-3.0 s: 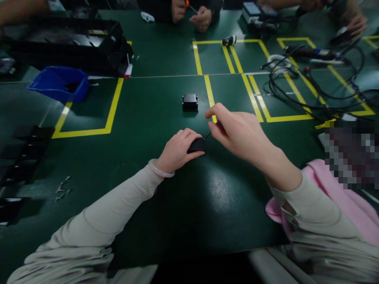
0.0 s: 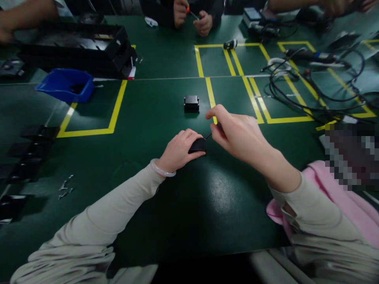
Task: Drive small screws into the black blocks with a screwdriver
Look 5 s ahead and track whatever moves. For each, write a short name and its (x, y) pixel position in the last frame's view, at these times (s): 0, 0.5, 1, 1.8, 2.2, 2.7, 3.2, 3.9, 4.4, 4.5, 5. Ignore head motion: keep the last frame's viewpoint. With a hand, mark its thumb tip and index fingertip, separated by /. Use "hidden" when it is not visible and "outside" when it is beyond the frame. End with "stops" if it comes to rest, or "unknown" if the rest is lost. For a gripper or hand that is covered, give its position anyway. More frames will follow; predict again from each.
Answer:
left hand: (205, 153)/(202, 141) (205, 153)/(202, 141) (206, 153)/(202, 141) (205, 153)/(202, 140) (206, 153)/(202, 140) (208, 154)/(202, 141) (205, 150)/(204, 137) (196, 148)/(202, 131) (207, 150)/(200, 133) (207, 149)/(200, 133) (204, 148)/(201, 131)
right hand: (213, 125)/(209, 119) (211, 126)/(212, 125) (213, 125)/(209, 120) (212, 126)/(210, 123) (211, 126)/(211, 124) (211, 125)/(211, 124) (210, 128)/(212, 127) (207, 129)/(213, 130) (209, 129)/(215, 130) stops

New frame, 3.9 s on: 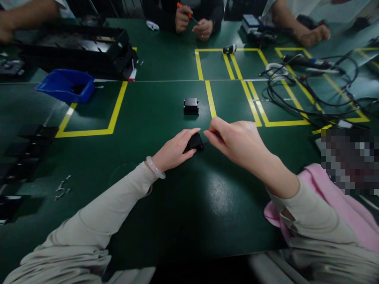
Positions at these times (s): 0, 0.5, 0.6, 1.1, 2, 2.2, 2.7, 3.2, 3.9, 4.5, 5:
purple-handled screwdriver: (217, 135) (219, 135) (220, 134) (221, 130) (228, 136) stops
left hand: (195, 150)/(201, 133) (206, 152)/(199, 135) stops
right hand: (206, 132)/(212, 133) (207, 131)/(213, 132) (208, 132)/(214, 133) (209, 128)/(216, 133) (227, 127)/(230, 131) (227, 128)/(230, 133) (227, 129)/(231, 134) (227, 129)/(229, 133) stops

